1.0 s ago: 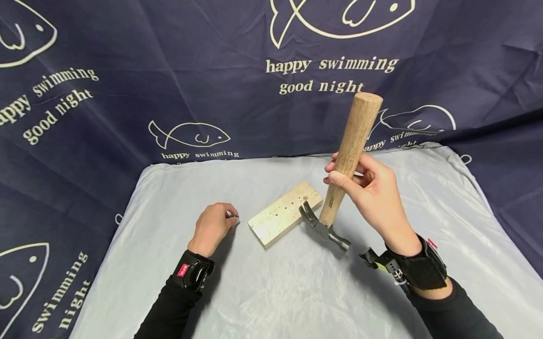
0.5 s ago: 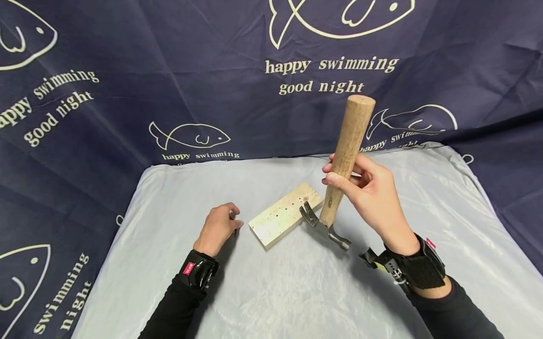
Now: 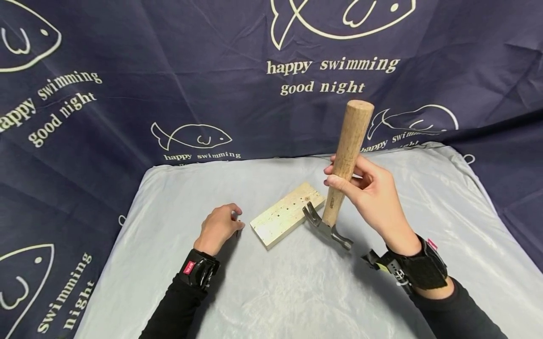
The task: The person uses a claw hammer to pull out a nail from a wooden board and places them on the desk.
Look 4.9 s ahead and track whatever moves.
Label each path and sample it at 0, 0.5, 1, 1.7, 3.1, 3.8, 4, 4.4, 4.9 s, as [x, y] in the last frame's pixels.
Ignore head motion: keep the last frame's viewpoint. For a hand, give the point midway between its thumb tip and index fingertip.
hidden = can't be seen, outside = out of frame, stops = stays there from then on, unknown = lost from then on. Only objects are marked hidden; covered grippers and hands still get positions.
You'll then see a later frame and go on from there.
claw hammer with wooden handle: [340, 183] [340, 186] [332, 186] [329, 184] [307, 184] [267, 176] [252, 175] [228, 187] [216, 211]
left hand: [238, 221] [243, 205] [281, 187] [330, 204] [310, 198] [271, 187] [257, 182] [232, 190] [218, 207]
right hand: [328, 171] [328, 174] [322, 175] [319, 173] [335, 173] [359, 173] [361, 176] [366, 183] [368, 191]

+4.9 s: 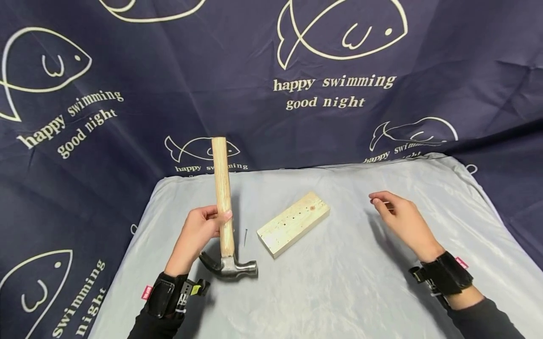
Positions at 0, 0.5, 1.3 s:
claw hammer with wooden handle: [225, 218] [226, 232] [230, 237]
left hand: [227, 213] [228, 225] [228, 232]

